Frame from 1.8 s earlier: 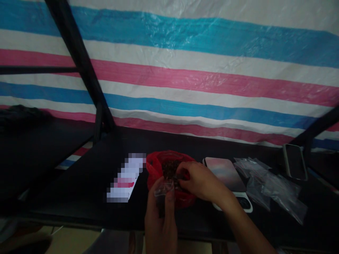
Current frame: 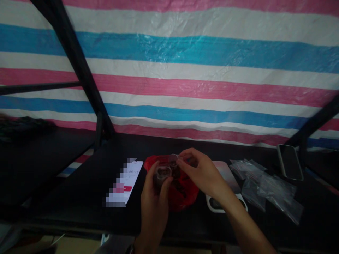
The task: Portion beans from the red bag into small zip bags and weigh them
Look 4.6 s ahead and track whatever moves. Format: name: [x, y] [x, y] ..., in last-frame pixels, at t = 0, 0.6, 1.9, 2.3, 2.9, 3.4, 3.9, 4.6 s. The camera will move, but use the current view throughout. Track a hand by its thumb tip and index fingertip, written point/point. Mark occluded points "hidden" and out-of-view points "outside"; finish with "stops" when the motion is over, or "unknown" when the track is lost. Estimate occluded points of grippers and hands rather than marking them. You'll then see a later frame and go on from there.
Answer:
small clear zip bag: [162, 177] [160, 174] [218, 172] [218, 172] [216, 167] [173, 177] [170, 180] [178, 176]
small clear plastic scoop cup: [173, 160] hidden [176, 171] stops
left hand: [167, 176]/[158, 163] [166, 179]/[150, 158] unknown
right hand: [176, 162]/[176, 159] [167, 171]/[164, 173] [228, 157]/[225, 163] [228, 155]/[224, 162] [222, 157]/[221, 163] [174, 163]/[171, 166] [169, 169]/[169, 172] [178, 166]/[174, 170]

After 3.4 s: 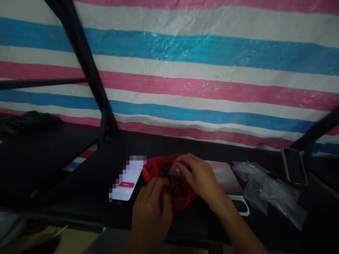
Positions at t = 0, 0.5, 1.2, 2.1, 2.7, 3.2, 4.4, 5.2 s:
small clear zip bag: [175, 176] [172, 179] [180, 175] [180, 174] [183, 173] [192, 167] [221, 177] [221, 176]
left hand: [162, 189]/[169, 186] [157, 191]/[165, 197] [166, 179]/[172, 181] [172, 184]/[179, 180] [168, 182]/[173, 177] [167, 175]/[173, 162] [183, 192]/[193, 186] [182, 196]/[192, 188]
right hand: [177, 163]/[174, 165] [171, 168]/[171, 171] [181, 165]/[177, 169] [179, 163]/[175, 169] [183, 162]/[180, 168] [202, 159]/[197, 158] [229, 163]/[226, 166] [227, 162]/[224, 165]

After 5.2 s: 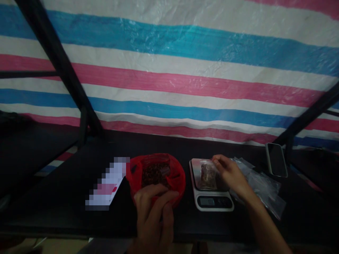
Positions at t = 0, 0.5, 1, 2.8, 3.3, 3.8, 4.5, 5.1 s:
small clear zip bag: [208, 174] [170, 179] [168, 181] [208, 175] [208, 175] [204, 168] [185, 156] [182, 158]
left hand: [164, 199]/[174, 190] [161, 177]/[164, 172] [161, 178]/[166, 174] unknown
right hand: [213, 160]/[211, 163] [162, 160]/[160, 155] [158, 165]/[155, 162] [220, 159]/[216, 159] [214, 162]/[212, 162] [215, 162]/[214, 165] [191, 146]/[195, 141] [185, 149]/[189, 143]

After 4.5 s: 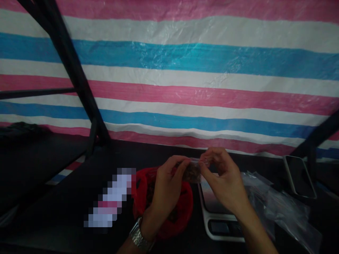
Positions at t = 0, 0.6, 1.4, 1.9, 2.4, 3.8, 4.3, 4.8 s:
small clear zip bag: [193, 171] [189, 174] [188, 177] [187, 170] [186, 165] stops
small clear zip bag: hidden hidden hidden hidden hidden [143, 243] [150, 223] [141, 204]
small clear plastic scoop cup: [170, 185] [170, 185] [170, 185] [170, 185] [170, 185] [178, 188] [171, 185] [169, 190]
left hand: [187, 160]/[190, 161] [185, 164]/[188, 166] [182, 166]/[184, 168] [165, 154]/[166, 143] [151, 148]/[153, 140] [154, 236]/[153, 234] [163, 212]/[164, 209] [154, 197]/[156, 191]
right hand: [199, 160]/[203, 155] [193, 163]/[197, 157] [188, 165]/[195, 156] [190, 149]/[190, 147] [233, 171]/[236, 173] [178, 191]/[174, 188] [169, 190]/[166, 185] [170, 191]/[168, 189]

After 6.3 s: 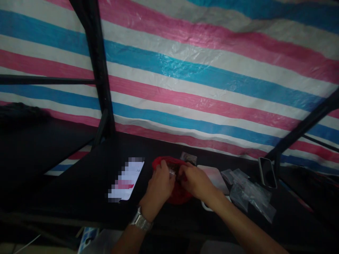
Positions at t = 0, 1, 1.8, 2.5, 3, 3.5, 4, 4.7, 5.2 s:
small clear zip bag: [166, 165] [162, 191] [182, 171] [156, 169] [160, 174] [171, 171] [178, 165] [159, 172] [162, 167]
small clear plastic scoop cup: [180, 177] [175, 184] [187, 162] [182, 170] [173, 175] [181, 160] [185, 151] [172, 170] [175, 177]
right hand: [185, 181]/[178, 178] [175, 187]/[173, 185] [190, 165]/[190, 162] [183, 173]/[180, 171] [172, 176]/[170, 175] [183, 161]/[182, 158] [188, 158]/[185, 148] [171, 172]/[169, 169] [175, 181]/[173, 177]

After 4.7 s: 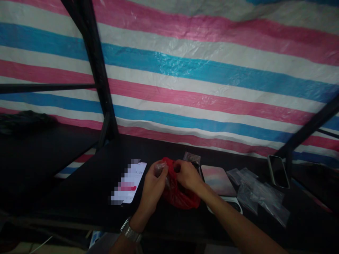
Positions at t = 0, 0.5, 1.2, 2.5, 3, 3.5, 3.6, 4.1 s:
small clear zip bag: [162, 173] [164, 169] [172, 177] [161, 169] [158, 167] [175, 167] [175, 168] [156, 162]
small clear plastic scoop cup: [176, 170] [179, 178] [186, 175] [175, 167] [175, 174] [181, 157] [179, 158] [178, 179]
left hand: [168, 164]/[165, 160] [172, 165]/[166, 153] [176, 177]/[176, 167] [168, 160]/[164, 157] [165, 160]/[159, 153] [178, 169]/[175, 155] [177, 169]/[176, 155] [165, 160]/[153, 147]
right hand: [174, 172]/[172, 170] [179, 182]/[176, 178] [190, 176]/[189, 173] [174, 169]/[174, 166] [176, 174]/[174, 173] [184, 162]/[181, 156] [184, 163]/[180, 156] [182, 176]/[180, 173]

